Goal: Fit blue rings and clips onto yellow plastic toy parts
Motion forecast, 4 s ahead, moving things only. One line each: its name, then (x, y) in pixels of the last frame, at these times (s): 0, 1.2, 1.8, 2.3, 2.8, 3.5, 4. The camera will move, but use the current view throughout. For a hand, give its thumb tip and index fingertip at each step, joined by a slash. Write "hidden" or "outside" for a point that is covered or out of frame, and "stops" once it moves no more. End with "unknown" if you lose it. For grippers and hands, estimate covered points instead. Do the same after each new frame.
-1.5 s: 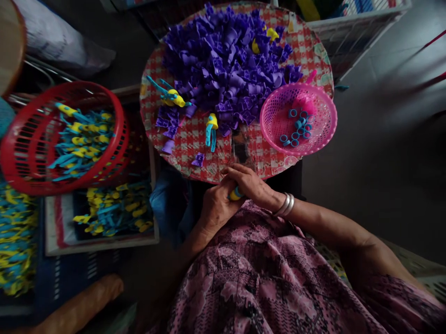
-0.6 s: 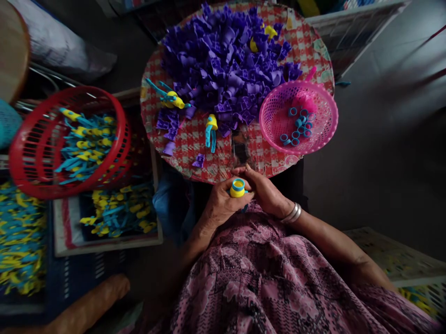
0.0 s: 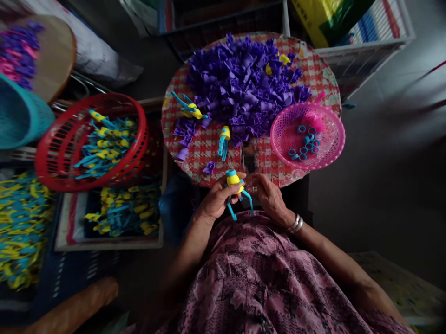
yellow toy figure with blue legs: (235, 185) (245, 169) (243, 158) (244, 162) (240, 174) (228, 182) (228, 178)
small blue ring: (231, 173) hidden hidden hidden hidden (223, 174) (223, 168)
left hand: (245, 185)/(244, 176) (242, 161)/(246, 161) (238, 150)/(241, 148) (241, 156)/(244, 147) unknown
right hand: (256, 183)/(250, 179) (242, 149)/(242, 160) (244, 144)/(242, 150) (243, 146)/(241, 148) (246, 152)/(243, 151) (231, 191)/(230, 190) (233, 195)/(234, 193)

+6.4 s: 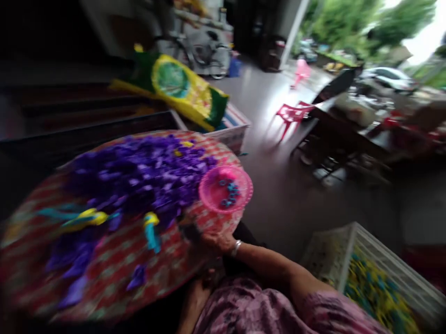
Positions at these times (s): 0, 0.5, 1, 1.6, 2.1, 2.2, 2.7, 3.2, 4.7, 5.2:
yellow toy figure with blue legs: (88, 215) (88, 215) (88, 215) (90, 214) (115, 214) (119, 215) (136, 219) (138, 220) (188, 261) (192, 268)
yellow toy figure with blue legs: (98, 219) (98, 219) (98, 219) (98, 219) (124, 220) (132, 228) (144, 229) (147, 240) stops
small blue ring: hidden hidden hidden hidden hidden hidden hidden hidden (203, 242) (196, 255)

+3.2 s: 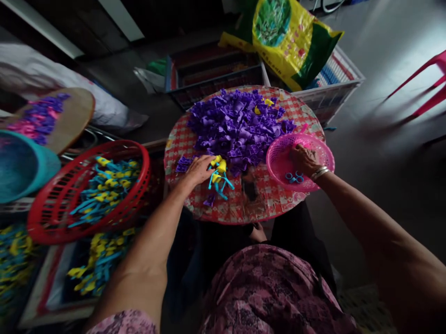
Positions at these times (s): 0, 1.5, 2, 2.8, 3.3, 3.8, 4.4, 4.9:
yellow toy figure with blue legs: (215, 161) (239, 211) (241, 218) (243, 221) (242, 221) (244, 217) (245, 218) (245, 221)
small blue ring: hidden (255, 202) (247, 212) (246, 217) (245, 216) (254, 209) (250, 214) (246, 219)
left hand: (212, 168)/(217, 158) (246, 216)/(243, 207) (253, 224)/(245, 213) stops

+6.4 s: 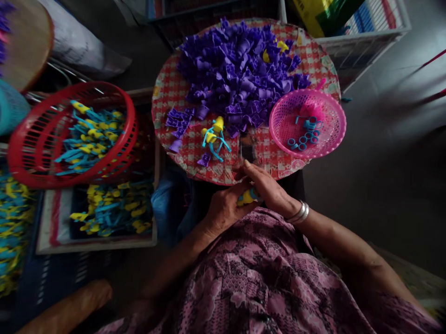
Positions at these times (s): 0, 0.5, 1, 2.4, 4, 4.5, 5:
yellow toy figure with blue legs: (246, 197) (252, 212) (249, 207) hidden (238, 208) hidden hidden
left hand: (257, 201)/(253, 188) (258, 215)/(255, 208) (261, 210)/(255, 204) (255, 197)/(248, 199) (255, 211)/(246, 213) unknown
right hand: (243, 160)/(232, 174) (245, 187)/(234, 193) (256, 170)/(235, 181) (224, 193)/(220, 178) (241, 204)/(235, 201) (226, 237)/(230, 223) (236, 203)/(227, 190)

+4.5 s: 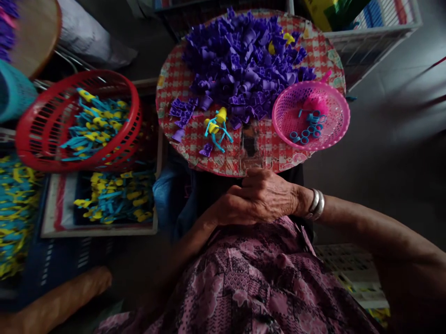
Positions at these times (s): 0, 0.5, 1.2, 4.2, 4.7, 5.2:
yellow toy figure with blue legs: hidden hidden (238, 190) (242, 143) (245, 145) (241, 142)
right hand: (224, 218)/(229, 208) (235, 187)/(227, 176) (265, 171)/(259, 175) (238, 126)/(240, 133) (243, 134)/(238, 129) (237, 130)/(238, 128)

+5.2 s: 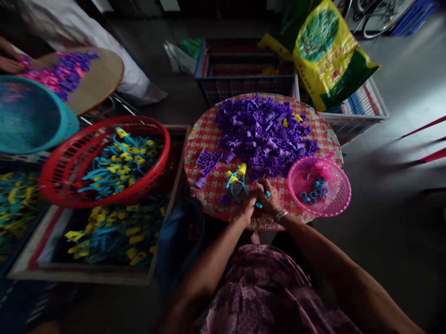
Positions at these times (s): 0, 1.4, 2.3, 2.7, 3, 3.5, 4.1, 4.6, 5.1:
yellow toy figure with blue legs: (261, 199) (262, 229) hidden hidden hidden hidden hidden hidden hidden
yellow toy figure with blue legs: (242, 171) (242, 171) (242, 171) (242, 165) (245, 165) (228, 184) (253, 223) (253, 226) (248, 232)
left hand: (266, 193)/(266, 194) (272, 238)/(256, 216) (228, 183)/(225, 182) (249, 170)/(245, 160) (256, 170)/(248, 158) (252, 186)/(234, 178) (267, 227)/(257, 215) (268, 234)/(258, 217) (263, 235)/(251, 228)
right hand: (258, 188)/(257, 183) (269, 214)/(267, 203) (270, 214)/(267, 208) (269, 213)/(266, 207) (269, 213)/(266, 207) (268, 213)/(265, 207) (304, 193)/(304, 192) (306, 190)/(304, 185) (274, 216)/(274, 206)

